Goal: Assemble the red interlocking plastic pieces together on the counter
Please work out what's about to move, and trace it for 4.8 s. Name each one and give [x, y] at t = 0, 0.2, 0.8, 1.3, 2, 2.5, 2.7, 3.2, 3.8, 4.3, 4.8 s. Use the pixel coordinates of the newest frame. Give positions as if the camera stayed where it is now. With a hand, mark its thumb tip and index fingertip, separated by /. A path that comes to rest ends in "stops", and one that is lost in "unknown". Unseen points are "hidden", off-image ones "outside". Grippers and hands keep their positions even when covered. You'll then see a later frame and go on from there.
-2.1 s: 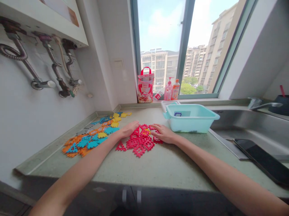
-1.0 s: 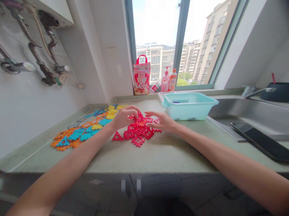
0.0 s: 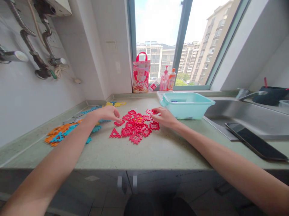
bunch of red plastic pieces: [119, 122] [119, 123] [119, 110] [125, 115] [128, 112] [125, 113] [123, 115] [124, 111] [125, 117] hidden hidden
bunch of red plastic pieces: [151, 112] [153, 114] [155, 120] [153, 119] [156, 120] [155, 116] [154, 114] [151, 120] [152, 120] hidden hidden
left hand: [120, 123]/[118, 120] [120, 124]/[118, 121] [121, 116]/[120, 114] [128, 120]/[128, 116] [128, 115]/[130, 110] [128, 117]/[128, 115] [124, 120]/[124, 117] [127, 115]/[126, 112] [127, 122]/[129, 117] [133, 122]/[136, 117] [137, 121]/[139, 120]
right hand: [151, 115]/[150, 112] [153, 117]/[153, 113] [154, 120]/[156, 120] [153, 118]/[150, 116] [157, 124]/[154, 122] [154, 122]/[152, 117] [154, 119]/[152, 115] [154, 122]/[148, 117] [152, 127]/[150, 122] [145, 123]/[140, 119] [147, 124]/[147, 125]

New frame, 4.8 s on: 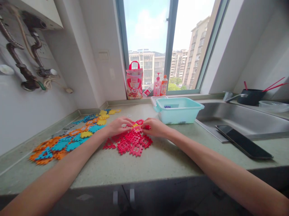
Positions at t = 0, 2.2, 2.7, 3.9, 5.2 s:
yellow plastic piece: [135, 126] [111, 123] stops
bunch of red plastic pieces: hidden [120, 132] [120, 132] [122, 130] [127, 126]
bunch of red plastic pieces: hidden [144, 128] [142, 130] [150, 124] [151, 124]
right hand: [143, 131]/[142, 132] [145, 128]/[138, 127] [142, 130]/[139, 127] [149, 127]/[149, 124] [150, 125]/[149, 120]

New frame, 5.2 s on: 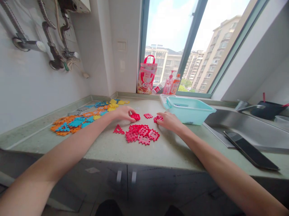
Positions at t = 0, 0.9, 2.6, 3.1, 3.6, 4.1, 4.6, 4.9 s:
bunch of red plastic pieces: [135, 116] [147, 111] [180, 103] hidden hidden hidden hidden hidden
bunch of red plastic pieces: [158, 119] [154, 123] hidden hidden hidden hidden hidden hidden
stack of red plastic pieces: [132, 136] [132, 136] [132, 136] [132, 136] [136, 128] [138, 122] [142, 123] [139, 119]
stack of red plastic pieces: [150, 136] [150, 136] [150, 136] [150, 136] [153, 129] [155, 124] [159, 119] [155, 117]
left hand: [135, 121]/[135, 116] [146, 116]/[145, 112] [186, 102]/[177, 97] [136, 133]/[139, 121] [154, 133]/[156, 126] [129, 124]/[132, 118] [142, 129]/[140, 123] [137, 124]/[139, 119]
right hand: [157, 119]/[157, 114] [154, 127]/[148, 121] unknown

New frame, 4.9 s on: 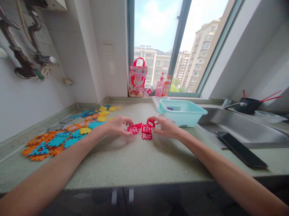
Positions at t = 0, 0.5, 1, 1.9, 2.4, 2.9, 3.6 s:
stack of red plastic pieces: [133, 129] [135, 125] [135, 129] [127, 129] [133, 131] [134, 129] [139, 131]
stack of red plastic pieces: [150, 125] [148, 127] [149, 129] [147, 137] [148, 129] [146, 134] [150, 133]
left hand: [131, 135]/[133, 128] [131, 125]/[134, 122] [136, 135]/[136, 129] [128, 135]/[135, 126] [139, 139]/[142, 126] [138, 131]/[139, 128] [140, 130]/[137, 129]
right hand: [154, 129]/[148, 121] [150, 130]/[146, 125] [150, 132]/[146, 127] [150, 143]/[144, 137] [150, 133]/[145, 128] [146, 143]/[143, 132] [148, 140]/[143, 129]

